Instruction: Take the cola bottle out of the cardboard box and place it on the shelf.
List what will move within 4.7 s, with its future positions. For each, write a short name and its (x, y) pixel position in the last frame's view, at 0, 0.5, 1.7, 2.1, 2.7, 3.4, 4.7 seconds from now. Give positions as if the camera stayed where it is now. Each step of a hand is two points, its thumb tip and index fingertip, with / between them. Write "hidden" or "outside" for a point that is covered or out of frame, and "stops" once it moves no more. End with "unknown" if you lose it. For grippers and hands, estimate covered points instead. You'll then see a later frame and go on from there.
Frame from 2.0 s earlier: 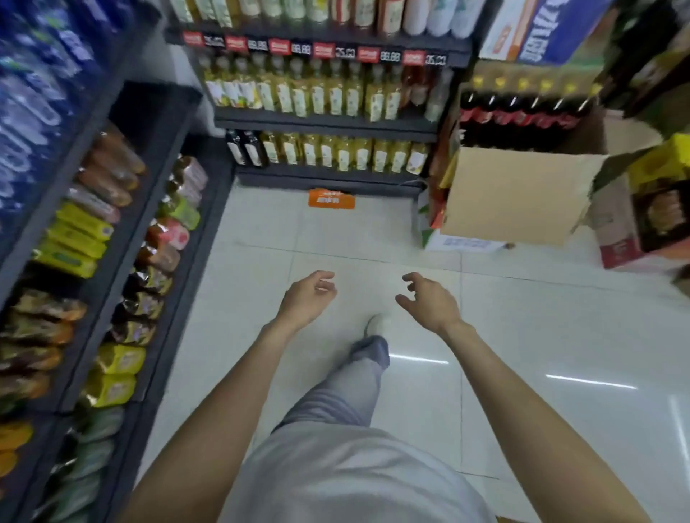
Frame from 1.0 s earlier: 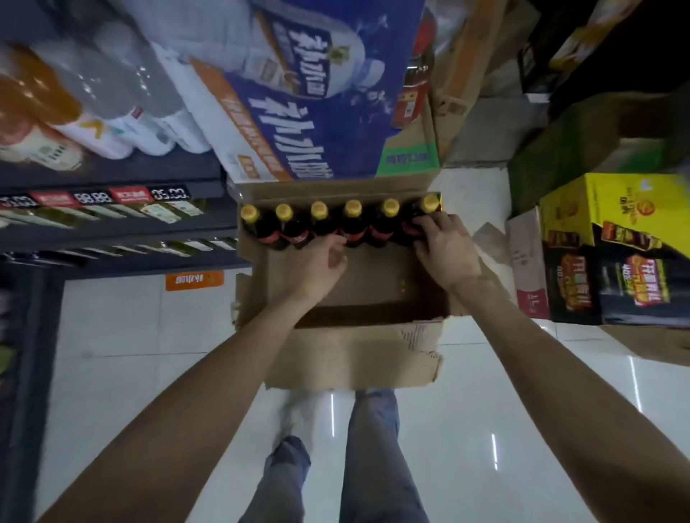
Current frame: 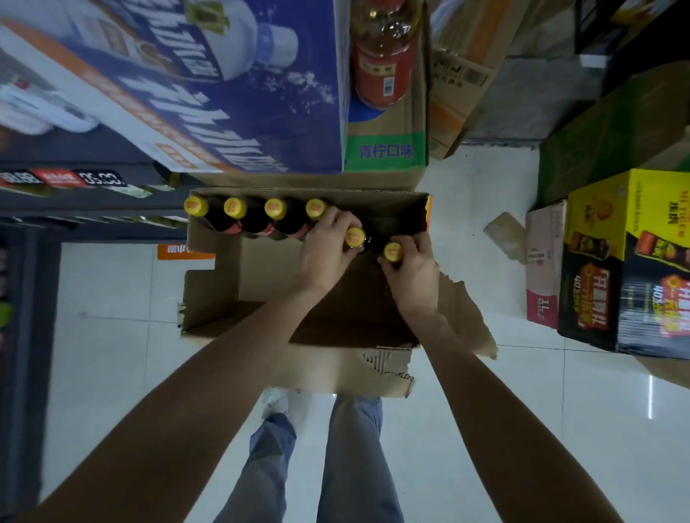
yellow-capped cola bottle: (390, 250) (266, 313) outside hidden hidden hidden hidden
yellow-capped cola bottle: (361, 239) (205, 365) outside hidden hidden hidden hidden
left hand: (358, 248)/(354, 228) (197, 382)/(163, 358) unknown
right hand: (383, 259)/(393, 241) (234, 328)/(236, 290) unknown

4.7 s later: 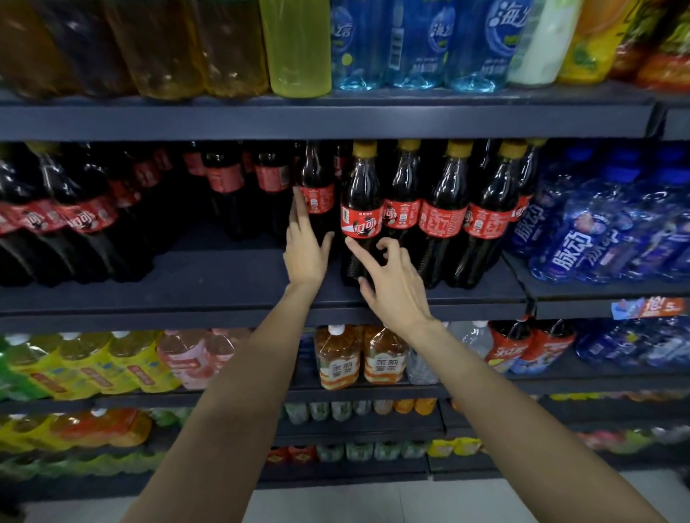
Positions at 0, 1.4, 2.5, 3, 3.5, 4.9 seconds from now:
left hand: (331, 230)/(294, 188) outside unknown
right hand: (365, 277)/(354, 236) outside unknown

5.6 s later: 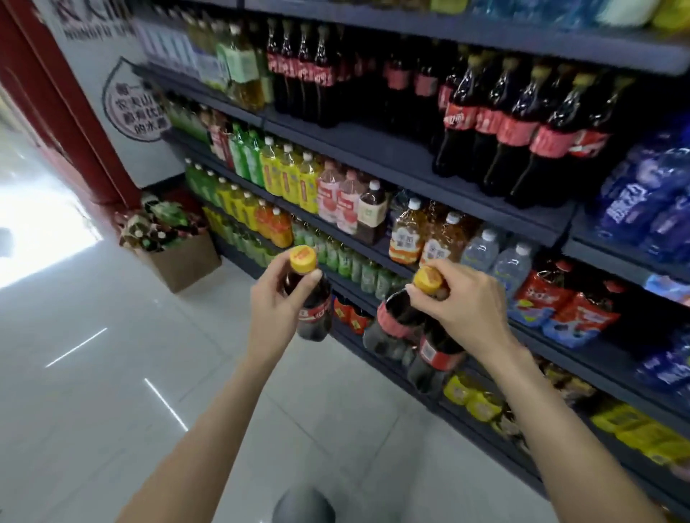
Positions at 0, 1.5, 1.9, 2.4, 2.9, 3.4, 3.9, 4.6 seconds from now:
yellow-capped cola bottle: (440, 350) (418, 141) (417, 142) (417, 142) (409, 119) (416, 118) (406, 114) (411, 106)
yellow-capped cola bottle: (399, 315) (398, 87) (396, 81) (389, 79) (396, 84) (411, 83) (389, 60) (389, 60)
yellow-capped cola bottle: (310, 297) (409, 89) (412, 90) (411, 86) (407, 78) stops
left hand: (320, 268)/(317, 251) (419, 102)/(422, 77) (423, 101)/(415, 70) (413, 107)/(411, 83) (415, 118)/(419, 98) (427, 122)/(424, 90) (404, 136)/(410, 108) (406, 122)/(406, 97)
right hand: (408, 284)/(421, 278) (421, 67)/(441, 69) (420, 67)/(441, 68) (416, 65)/(440, 65) (407, 37)/(431, 53) (434, 42)/(427, 71) (398, 49)/(415, 50) (403, 106)/(422, 77)

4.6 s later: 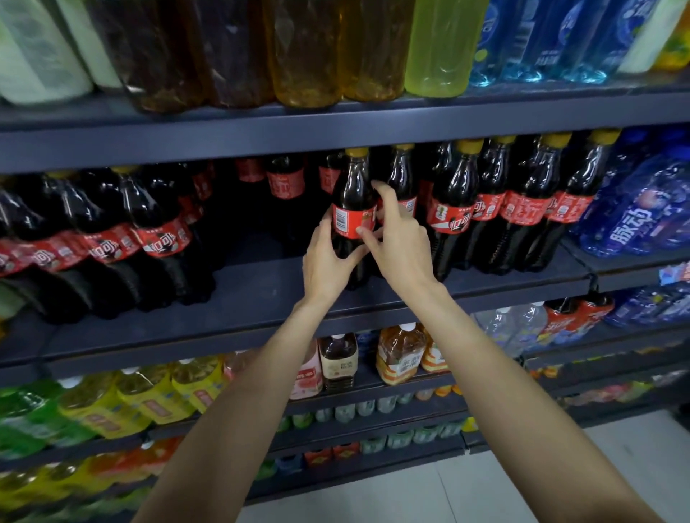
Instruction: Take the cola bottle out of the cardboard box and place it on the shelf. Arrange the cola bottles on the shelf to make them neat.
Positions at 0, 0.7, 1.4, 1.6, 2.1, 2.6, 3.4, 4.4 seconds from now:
left hand: (370, 243)/(334, 205) (364, 259)/(330, 221) outside outside outside outside outside outside
right hand: (362, 226)/(377, 179) (384, 246)/(390, 209) outside outside unknown

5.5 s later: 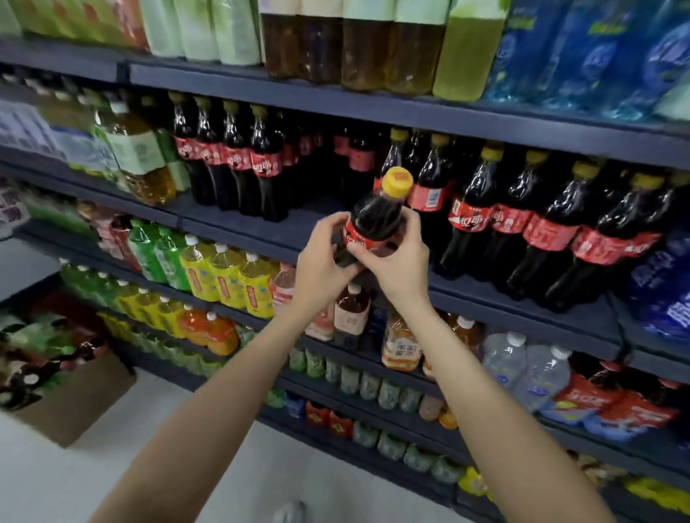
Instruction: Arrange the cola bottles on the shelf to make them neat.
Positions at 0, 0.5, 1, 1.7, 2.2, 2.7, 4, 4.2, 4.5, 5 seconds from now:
yellow-capped cola bottle: (372, 224) (348, 183) (365, 181) (372, 178) stops
yellow-capped cola bottle: (343, 145) (343, 145) (343, 145) (343, 145) (343, 145) (342, 144) (337, 162) (321, 162) (333, 155) (334, 146)
left hand: (363, 255)/(348, 219) (346, 206)/(335, 184) (355, 209)/(351, 175) (271, 204)/(255, 169) (300, 198)/(302, 183) (343, 178)/(331, 144) (329, 187)/(321, 154) (303, 180)/(302, 155) (278, 187)/(257, 147) (281, 187)/(257, 148)
right hand: (350, 244)/(387, 209) (335, 195)/(360, 162) (341, 198)/(358, 176) (318, 200)/(323, 177) (338, 188)/(341, 178) (340, 205)/(343, 187) (329, 193)/(352, 175) (317, 186)/(348, 175) (317, 181)/(351, 177) (323, 182)/(348, 166)

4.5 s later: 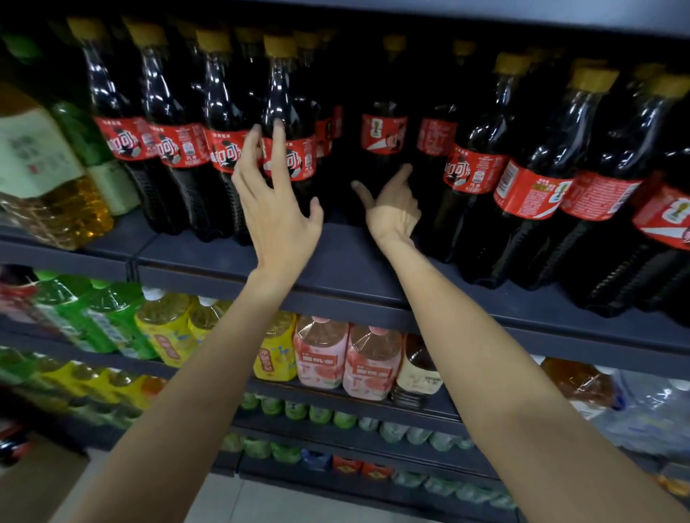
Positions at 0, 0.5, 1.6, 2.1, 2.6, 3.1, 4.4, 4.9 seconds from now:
yellow-capped cola bottle: (474, 169) (474, 169) (474, 169) (474, 169) (474, 169) (474, 169) (448, 168) (363, 139)
yellow-capped cola bottle: (383, 135) (374, 122) (369, 111) (369, 111) hidden hidden hidden hidden
yellow-capped cola bottle: (437, 137) (437, 137) (439, 138) (398, 158) (380, 154) (369, 131) (367, 120) hidden
left hand: (313, 196)/(274, 129) (313, 196)/(275, 129) (441, 181)/(411, 132) (403, 192)/(381, 137) (379, 180)/(353, 133) (302, 198)/(263, 128) (462, 202)/(419, 152) (380, 176)/(339, 130)
right hand: (358, 179)/(405, 168) (357, 179)/(393, 152) (419, 225)/(418, 203) (380, 220)/(425, 177) (368, 220)/(407, 178) (340, 182)/(388, 163) (420, 246)/(453, 213) (367, 185)/(387, 161)

